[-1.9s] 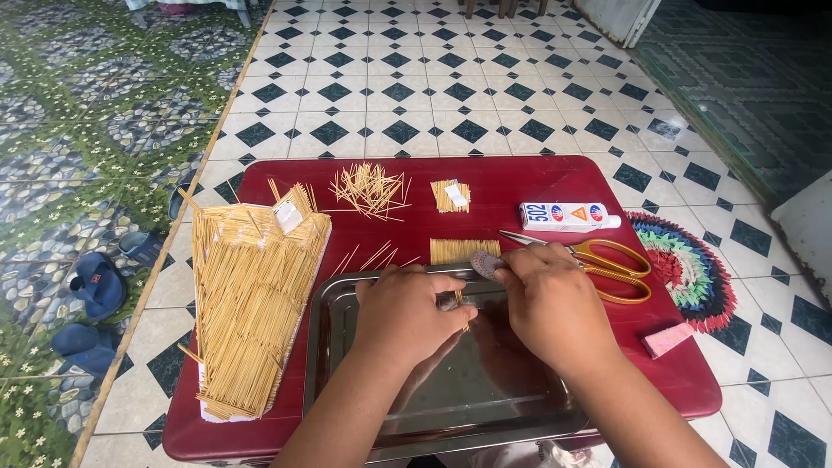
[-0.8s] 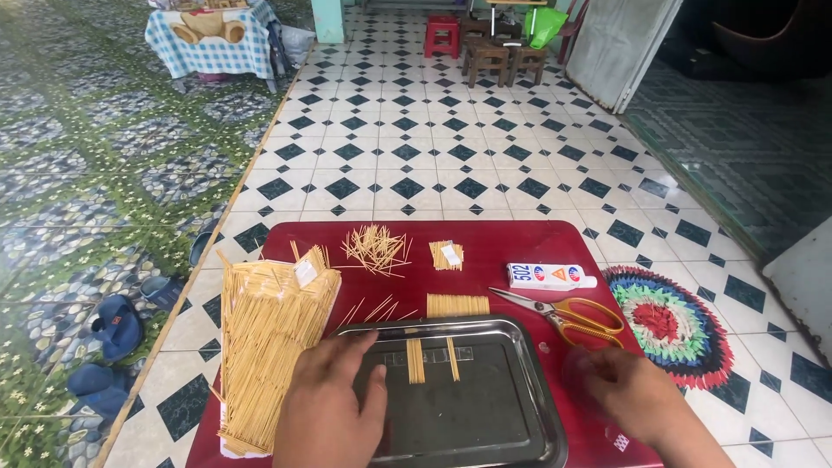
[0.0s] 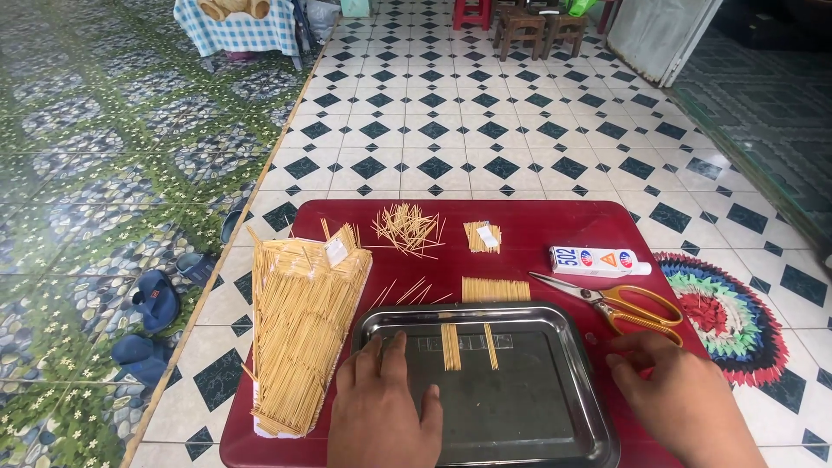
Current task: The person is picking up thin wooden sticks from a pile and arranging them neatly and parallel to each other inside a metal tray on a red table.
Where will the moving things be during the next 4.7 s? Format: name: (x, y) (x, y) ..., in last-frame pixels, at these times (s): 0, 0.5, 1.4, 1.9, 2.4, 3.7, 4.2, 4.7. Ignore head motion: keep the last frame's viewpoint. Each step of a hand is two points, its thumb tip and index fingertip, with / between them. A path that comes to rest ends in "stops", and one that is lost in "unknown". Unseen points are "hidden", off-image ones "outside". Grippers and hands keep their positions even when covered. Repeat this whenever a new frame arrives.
clear plastic protractor: (607, 364) hidden hidden hidden hidden (626, 390) stops
small bunch of thin wooden sticks: (416, 291) (416, 291) hidden hidden hidden (486, 416) (463, 396) (444, 404)
left hand: (433, 389)/(397, 335) (421, 387)/(388, 345) (423, 306)/(407, 278) (416, 299)/(410, 285) (429, 302)/(422, 294) (495, 398)/(497, 408) (465, 377)/(466, 362) (444, 386)/(455, 373)
right hand: (619, 364)/(616, 356) (590, 395)/(598, 384) (615, 344)/(617, 353) (618, 344)/(618, 351) (618, 344)/(615, 352) outside/(480, 364) (507, 420)/(502, 364) (542, 443)/(541, 456)

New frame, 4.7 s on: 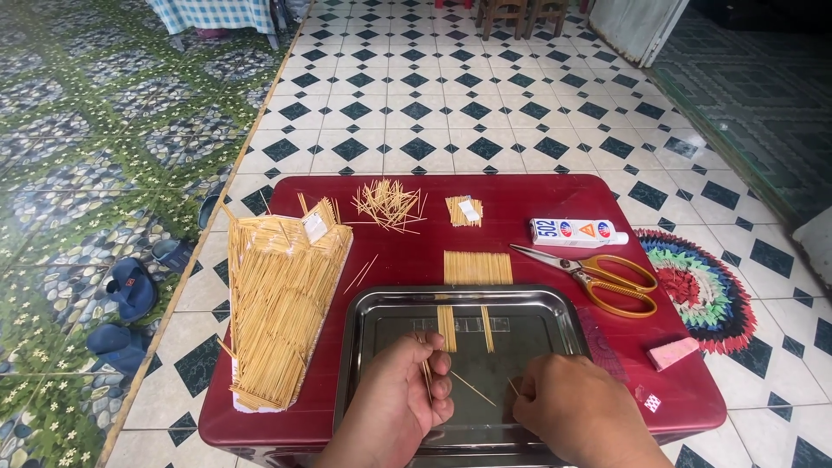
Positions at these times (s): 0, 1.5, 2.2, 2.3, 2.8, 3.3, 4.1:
small bunch of thin wooden sticks: (426, 373) (413, 356) (409, 344) (423, 357) (426, 366) (420, 361) (427, 369)
thin wooden stick: (473, 389) (471, 387) (491, 343) (483, 342) (472, 347) (467, 355) (475, 381)
left hand: (427, 356)/(438, 343) (420, 327)/(421, 350) (449, 341)/(438, 360) (471, 357)/(467, 366) (472, 363)/(476, 369) (470, 354)/(462, 375) (475, 370)/(476, 378)
right hand: (524, 407)/(523, 420) (492, 400)/(498, 405) (510, 370)/(512, 375) (499, 367)/(502, 376) (484, 367)/(477, 325) (477, 375)/(481, 375) (471, 431)/(458, 339)

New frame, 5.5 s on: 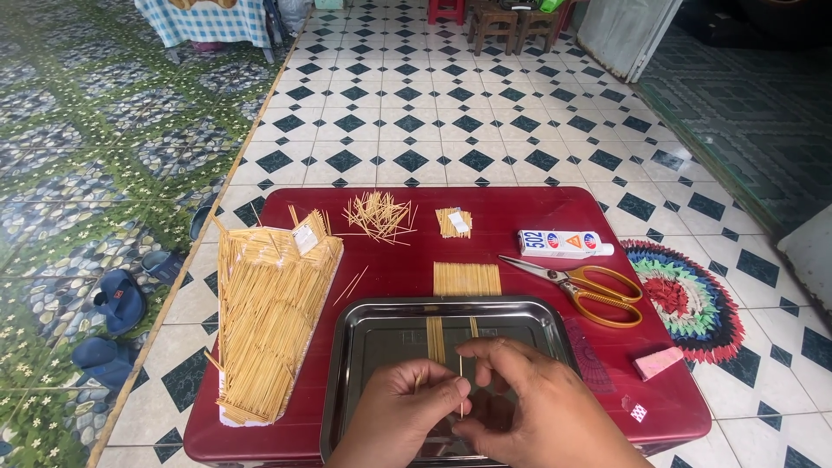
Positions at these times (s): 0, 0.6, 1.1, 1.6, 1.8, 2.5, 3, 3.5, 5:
thin wooden stick: (462, 386) (462, 382) (461, 376) (459, 381) (460, 383) (461, 382) (462, 381) (462, 381) (459, 331)
left hand: (465, 384)/(466, 396) (467, 388)/(464, 400) (468, 382)/(465, 396) (465, 385)/(463, 400) (464, 386)/(462, 402) (465, 389)/(464, 400) (466, 388)/(464, 399) (467, 388)/(464, 399) (423, 318)/(430, 315)
right hand: (464, 429)/(460, 354) (463, 426)/(464, 353) (470, 411)/(461, 339) (472, 404)/(459, 347) (476, 403)/(460, 350) (460, 428)/(457, 349) (463, 427)/(458, 349) (463, 426)/(459, 350) (476, 341)/(489, 359)

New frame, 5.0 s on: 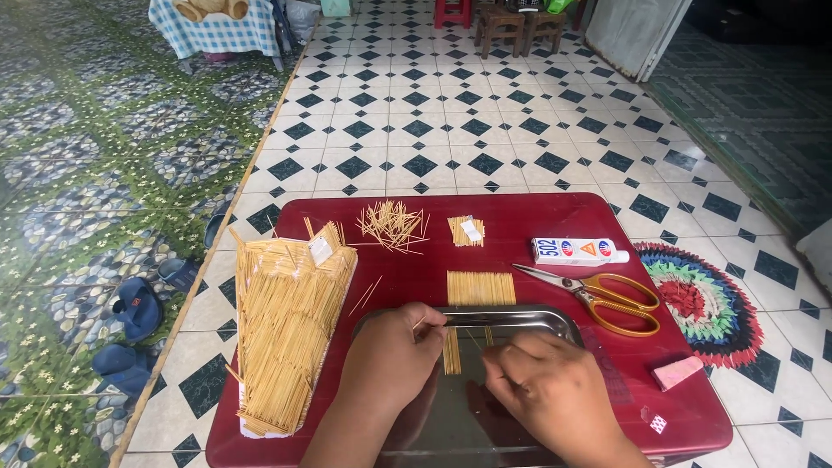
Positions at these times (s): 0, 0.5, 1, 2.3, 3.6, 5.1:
left hand: (439, 329)/(445, 325) (443, 343)/(451, 331) (446, 346)/(452, 328) (453, 352)/(461, 331) (458, 372)/(458, 326) (464, 370)/(460, 325)
right hand: (492, 352)/(506, 370) (474, 358)/(485, 373) (470, 366)/(479, 377) (473, 378)/(478, 382) (478, 388)/(468, 376) (486, 391)/(473, 376)

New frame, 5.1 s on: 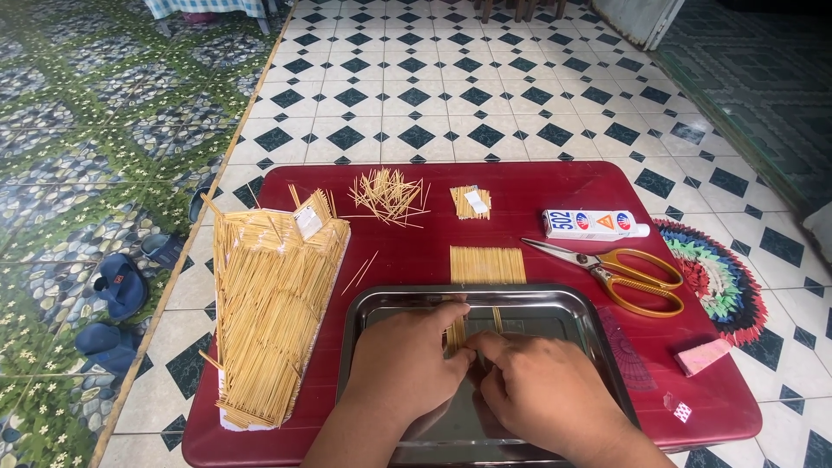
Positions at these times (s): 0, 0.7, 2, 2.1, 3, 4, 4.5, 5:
right hand: (492, 375)/(478, 359) (489, 380)/(472, 357) (494, 371)/(480, 345) (496, 373)/(479, 342) (491, 357)/(477, 321) (493, 362)/(485, 337) (491, 365)/(478, 334) (496, 372)/(481, 344)

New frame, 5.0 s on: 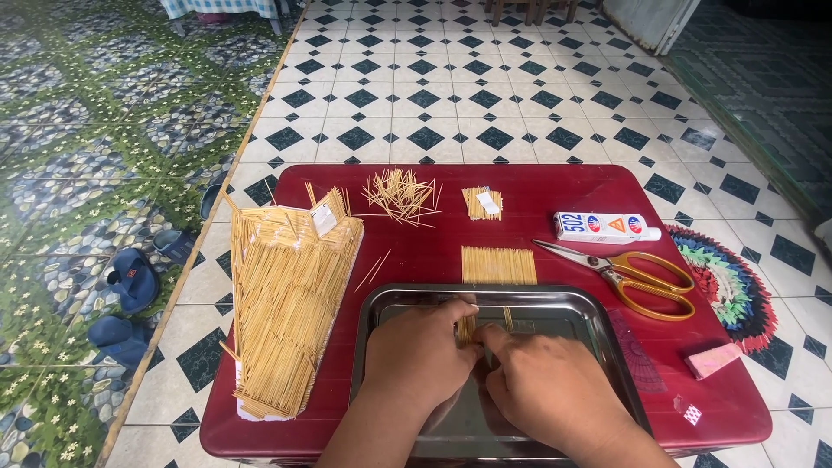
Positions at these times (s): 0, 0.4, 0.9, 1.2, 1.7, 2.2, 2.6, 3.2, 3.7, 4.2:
right hand: (505, 371)/(490, 344) (504, 371)/(488, 349) (502, 372)/(486, 345) (504, 364)/(493, 333) (501, 355)/(485, 320) (500, 358)/(479, 317) (501, 368)/(481, 327) (503, 384)/(487, 352) (502, 390)/(484, 356) (499, 382)/(485, 348)

